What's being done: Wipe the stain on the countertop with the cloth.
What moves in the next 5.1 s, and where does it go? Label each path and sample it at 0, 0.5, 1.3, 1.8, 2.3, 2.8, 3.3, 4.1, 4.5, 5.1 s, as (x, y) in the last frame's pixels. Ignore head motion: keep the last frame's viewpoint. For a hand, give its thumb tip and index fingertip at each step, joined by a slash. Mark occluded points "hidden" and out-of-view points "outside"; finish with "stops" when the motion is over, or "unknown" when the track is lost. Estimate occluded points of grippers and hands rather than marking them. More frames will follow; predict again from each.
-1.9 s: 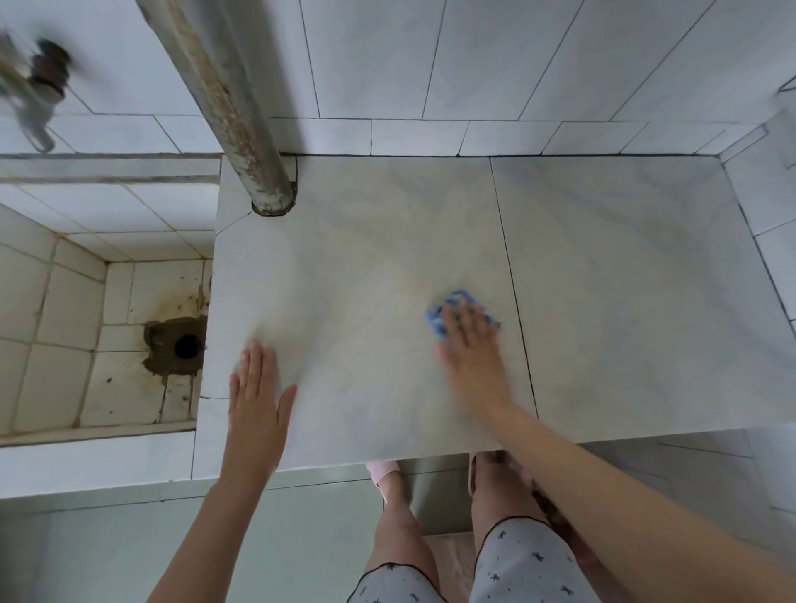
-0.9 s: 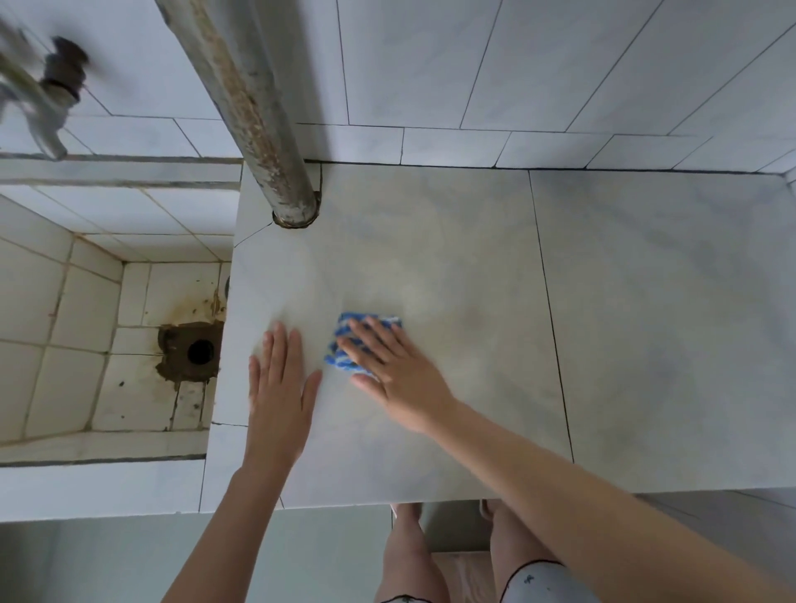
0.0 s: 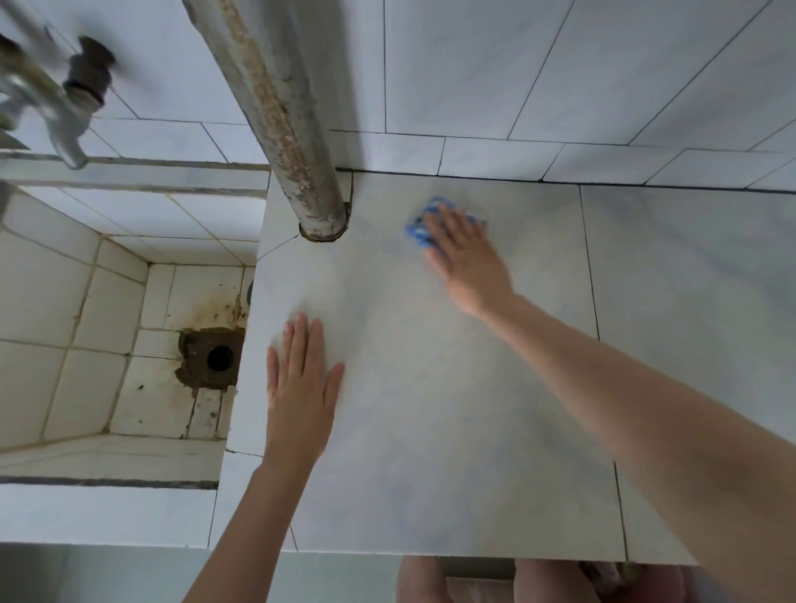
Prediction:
blue and white zigzag cloth: (443, 225) (325, 268) (375, 198) (560, 205) (368, 188) (510, 197) (492, 197) (470, 261) (470, 285) (346, 380)
left hand: (338, 363)/(312, 321) (338, 361)/(309, 322) (342, 359)/(313, 319) (347, 354)/(315, 320) (348, 351)/(314, 318) (347, 352)/(314, 318) (350, 352)/(315, 318) (350, 359)/(318, 323) (340, 400)/(313, 359) (324, 435)/(294, 396)
right hand: (429, 245)/(431, 223) (324, 291)/(314, 269) (368, 212)/(358, 180) (545, 217)/(558, 189) (359, 206)/(347, 175) (492, 214)/(498, 187) (458, 209)/(479, 181) (453, 279)/(454, 262) (467, 311)/(456, 284) (345, 418)/(330, 383)

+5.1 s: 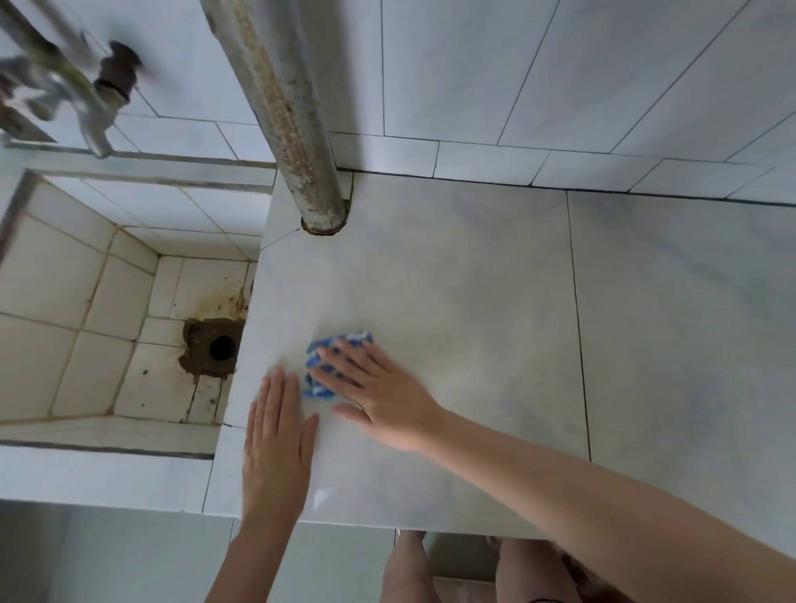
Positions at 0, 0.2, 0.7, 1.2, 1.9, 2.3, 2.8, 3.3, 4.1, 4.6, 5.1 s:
blue and white zigzag cloth: (338, 363) (368, 375) (335, 310) (527, 299) (518, 466) (581, 362) (557, 489) (459, 500) (660, 505) (729, 432) (569, 391)
left hand: (315, 412)/(289, 376) (312, 415)/(287, 376) (310, 418)/(288, 376) (335, 410)/(310, 374) (400, 423)/(383, 381) (415, 441)/(405, 395) (418, 448)/(406, 397) (398, 464)/(393, 414) (476, 438)/(442, 387) (524, 403)/(503, 352) (524, 344)/(517, 303)
right hand: (335, 398)/(323, 366) (374, 401)/(353, 374) (328, 334)/(327, 315) (516, 320)/(514, 291) (525, 499)/(498, 462) (561, 383)/(561, 350) (550, 520)/(545, 473) (436, 542)/(441, 492) (629, 523)/(643, 483) (709, 448)/(713, 418) (557, 416)/(554, 376)

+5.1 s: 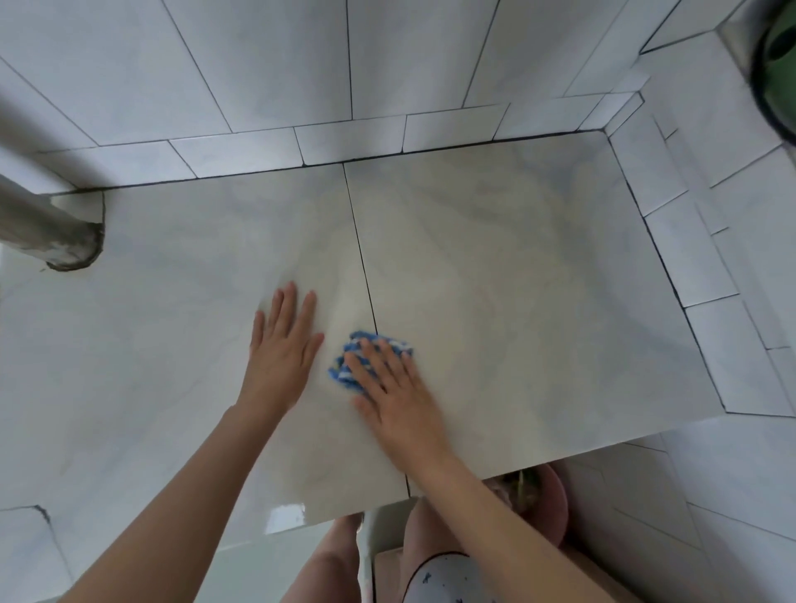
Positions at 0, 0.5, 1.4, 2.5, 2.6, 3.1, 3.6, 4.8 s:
blue and white zigzag cloth: (369, 362) (459, 285) (358, 253) (477, 157) (517, 155) (352, 189) (558, 165) (480, 183)
left hand: (317, 329)/(304, 290) (318, 331)/(303, 290) (332, 316)/(312, 281) (332, 315)/(313, 279) (332, 315)/(313, 279) (331, 315)/(312, 280) (340, 310)/(314, 280) (401, 292)/(380, 259)
right hand: (359, 390)/(356, 351) (435, 303)/(447, 282) (342, 279)/(342, 260) (468, 170)/(471, 154) (505, 166)/(516, 149) (348, 204)/(340, 180) (546, 176)/(557, 154) (467, 206)/(467, 188)

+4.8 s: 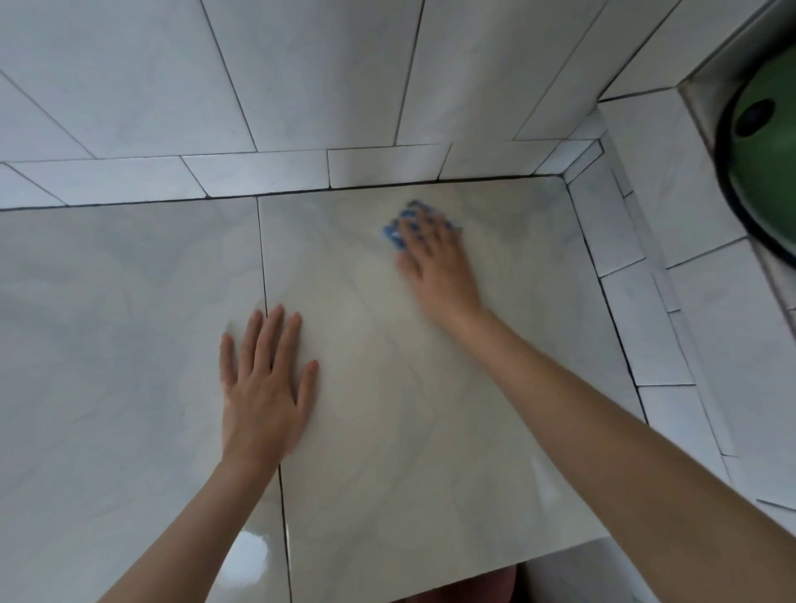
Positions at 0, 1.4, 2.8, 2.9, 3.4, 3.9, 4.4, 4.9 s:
blue and white zigzag cloth: (419, 229) (567, 272) (534, 354) (585, 379) (446, 491) (589, 503) (311, 569) outside
left hand: (309, 361)/(290, 317) (308, 360)/(289, 317) (293, 444)/(275, 390) (294, 454)/(275, 399) (296, 515)/(279, 453) (279, 545)/(270, 480) (216, 586)/(226, 516) outside/(257, 556)
right hand: (402, 255)/(406, 231) (550, 288)/(565, 261) (522, 376)/(521, 343) (569, 398)/(578, 366) (436, 524)/(424, 476) (558, 526)/(581, 481) outside/(295, 556) (329, 562)/(335, 526)

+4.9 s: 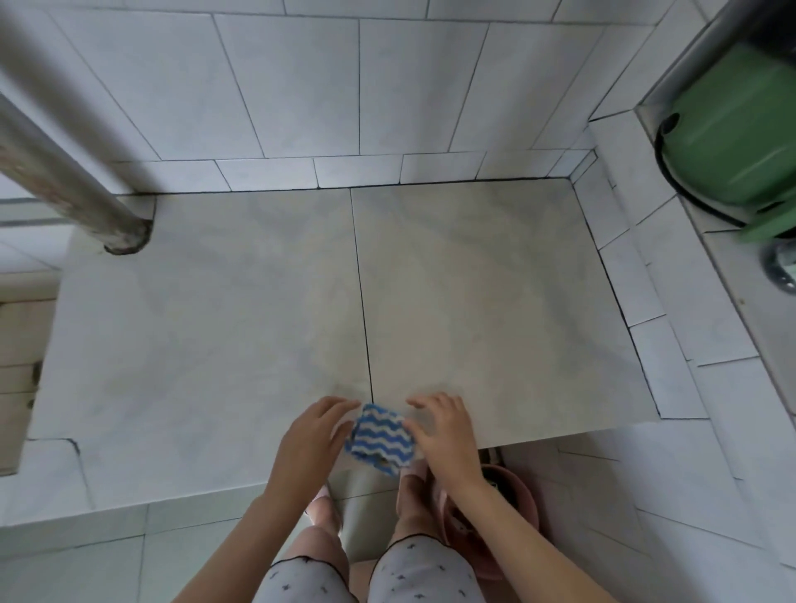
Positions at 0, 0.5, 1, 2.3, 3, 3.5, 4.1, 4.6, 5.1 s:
blue and white zigzag cloth: (381, 439) (385, 439) (411, 373) (563, 357) (595, 397) (443, 412) (481, 372) (590, 324) (493, 321)
left hand: (351, 421)/(359, 407) (370, 412)/(373, 411) (392, 388)/(395, 382) (361, 335)/(353, 307) (363, 335)/(353, 305) (362, 335)/(354, 305) (362, 330)/(361, 298) (370, 311)/(361, 282) (368, 310)/(360, 282)
right hand: (405, 416)/(408, 398) (400, 416)/(405, 416) (441, 402)/(431, 395) (544, 337)/(558, 319) (582, 379)/(598, 360) (418, 413)/(418, 374) (463, 360)/(468, 329) (577, 309)/(589, 288) (498, 314)/(500, 290)

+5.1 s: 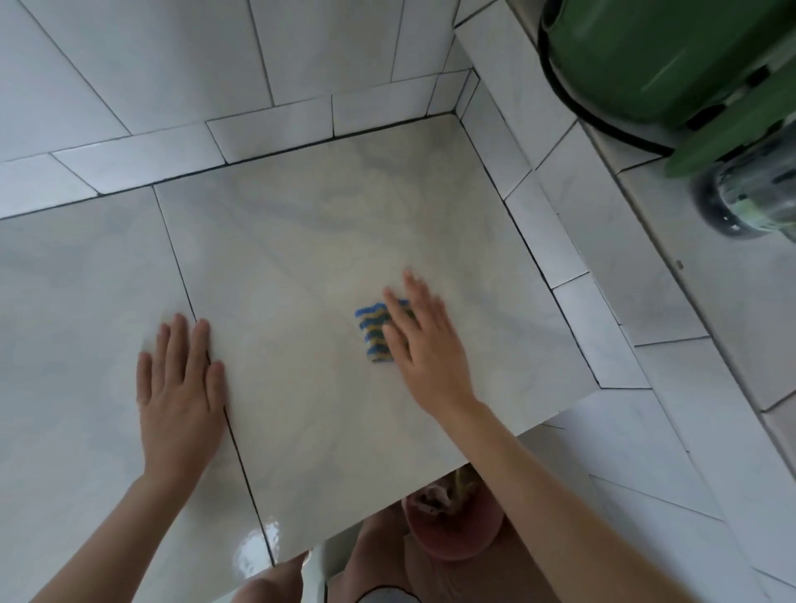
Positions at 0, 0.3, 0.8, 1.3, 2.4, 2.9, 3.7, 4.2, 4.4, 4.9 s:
blue and white zigzag cloth: (388, 331) (448, 296) (316, 304) (444, 195) (419, 135) (440, 132) (282, 176) (411, 137) (302, 163) (435, 197)
left hand: (214, 362)/(196, 323) (215, 361)/(198, 322) (214, 361)/(198, 323) (201, 327)/(179, 292) stops
right hand: (391, 322)/(390, 286) (439, 311)/(443, 280) (306, 326)/(304, 291) (429, 199)/(444, 178) (405, 137)/(424, 114) (427, 140)/(444, 113) (273, 205)/(266, 170) (383, 150)/(399, 127) (269, 190)/(281, 156) (414, 223)/(422, 196)

